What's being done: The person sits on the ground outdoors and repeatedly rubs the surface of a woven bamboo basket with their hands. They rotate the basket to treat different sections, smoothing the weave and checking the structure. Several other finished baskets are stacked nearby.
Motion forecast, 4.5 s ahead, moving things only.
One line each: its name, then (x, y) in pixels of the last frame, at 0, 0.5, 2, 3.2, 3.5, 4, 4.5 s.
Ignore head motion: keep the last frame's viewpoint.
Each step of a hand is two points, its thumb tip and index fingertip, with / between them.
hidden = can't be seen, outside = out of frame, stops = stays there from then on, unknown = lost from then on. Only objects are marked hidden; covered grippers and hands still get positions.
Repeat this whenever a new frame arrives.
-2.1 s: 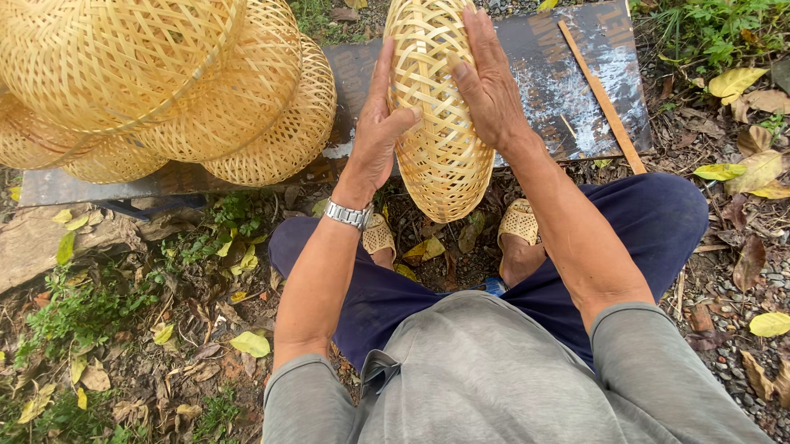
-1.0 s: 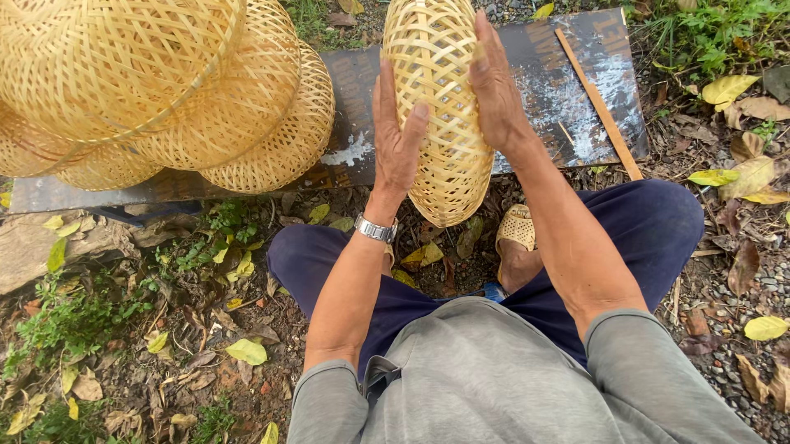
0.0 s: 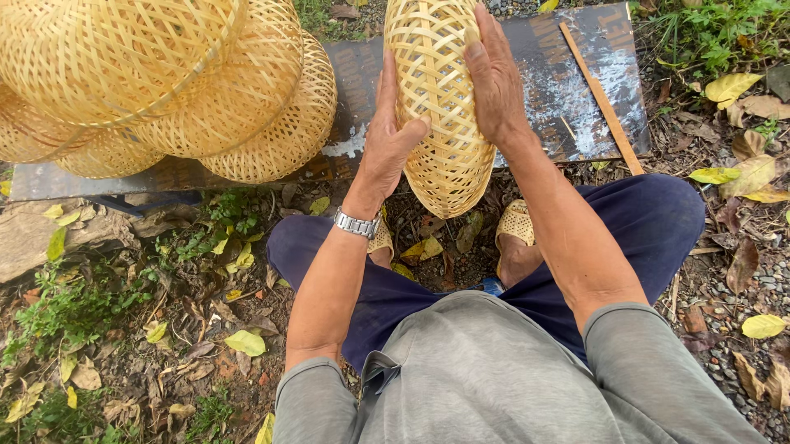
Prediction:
left hand: (423, 125)/(389, 53) (426, 122)/(392, 47) (432, 102)/(393, 49) (403, 94)/(374, 41) (415, 108)/(378, 54) (420, 104)/(387, 60) (412, 87)/(386, 37)
right hand: (475, 50)/(481, 5) (478, 49)/(488, 10) (480, 60)/(499, 14) (510, 24)/outside (489, 65)/(486, 32) (481, 76)/(479, 20) (462, 48)/(470, 2)

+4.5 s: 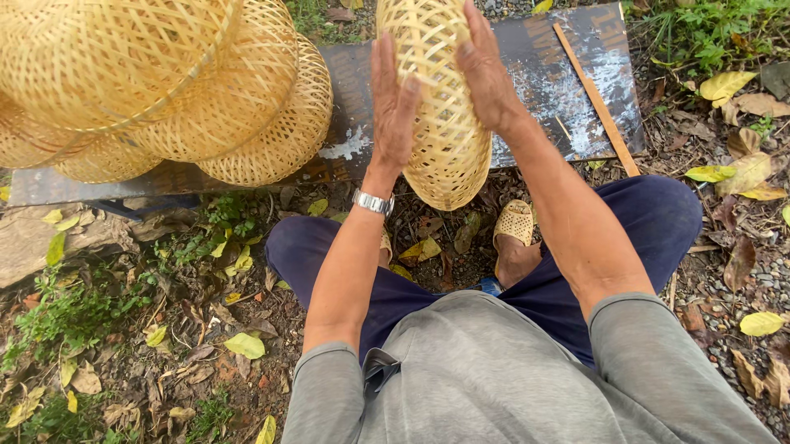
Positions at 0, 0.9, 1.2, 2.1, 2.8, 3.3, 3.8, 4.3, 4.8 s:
round woven bamboo basket: (436, 94) (449, 93) (446, 93) (453, 99) (441, 90) (433, 90) (431, 90) (433, 86) (437, 83)
left hand: (413, 81)/(387, 32) (448, 104)/(401, 49) (444, 92)/(395, 40) (376, 60)/(408, 73) (408, 101)/(366, 61) (430, 101)/(389, 52) (414, 93)/(387, 46) (412, 82)/(378, 38) (404, 72)/(380, 32)
right hand: (462, 43)/outside (496, 52)/(503, 5) (512, 45)/(506, 5) (455, 100)/(485, 21) (489, 67)/(487, 19) (468, 69)/(474, 22) (472, 65)/(490, 14) (477, 72)/(479, 28) (481, 71)/(492, 22)

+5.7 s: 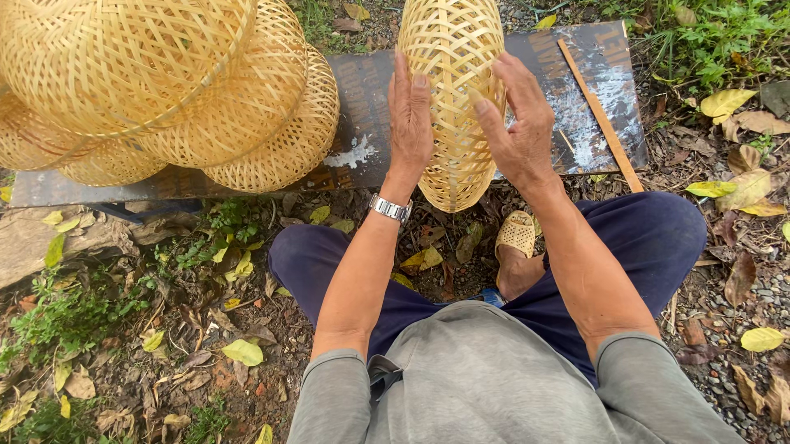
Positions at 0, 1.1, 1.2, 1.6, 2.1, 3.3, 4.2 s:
round woven bamboo basket: (452, 96) (451, 97) (449, 96) (462, 91) (463, 86) (465, 89) (471, 86)
left hand: (418, 86)/(399, 52) (430, 93)/(405, 47) (425, 95)/(401, 51) (465, 129)/(433, 101) (434, 126)/(410, 99) (424, 94)/(396, 52) (458, 77)/(457, 23)
right hand: (479, 97)/(492, 60) (484, 79)/(497, 26) (482, 76)/(496, 24) (493, 79)/(520, 37) (468, 137)/(460, 59) (496, 62)/(521, 13) (492, 55)/(515, 4)

